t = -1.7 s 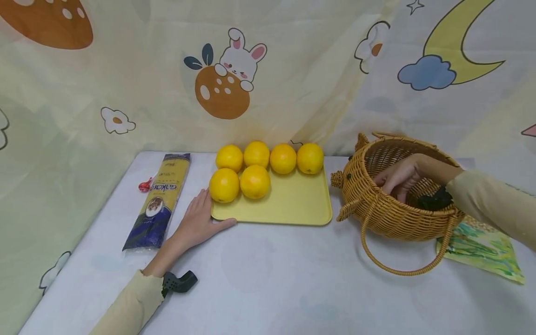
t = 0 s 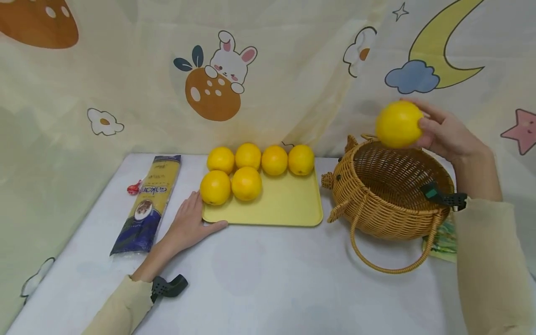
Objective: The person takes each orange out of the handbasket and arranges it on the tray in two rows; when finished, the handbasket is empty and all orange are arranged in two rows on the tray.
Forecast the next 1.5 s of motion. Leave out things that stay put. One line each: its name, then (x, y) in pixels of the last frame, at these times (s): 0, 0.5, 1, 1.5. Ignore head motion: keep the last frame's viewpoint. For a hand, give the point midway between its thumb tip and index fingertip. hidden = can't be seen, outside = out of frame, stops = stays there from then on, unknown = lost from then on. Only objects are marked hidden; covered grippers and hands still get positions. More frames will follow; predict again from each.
orange: (399, 125) (355, 109) (293, 140) (273, 172)
right hand: (409, 109) (373, 96) (304, 127) (279, 161)

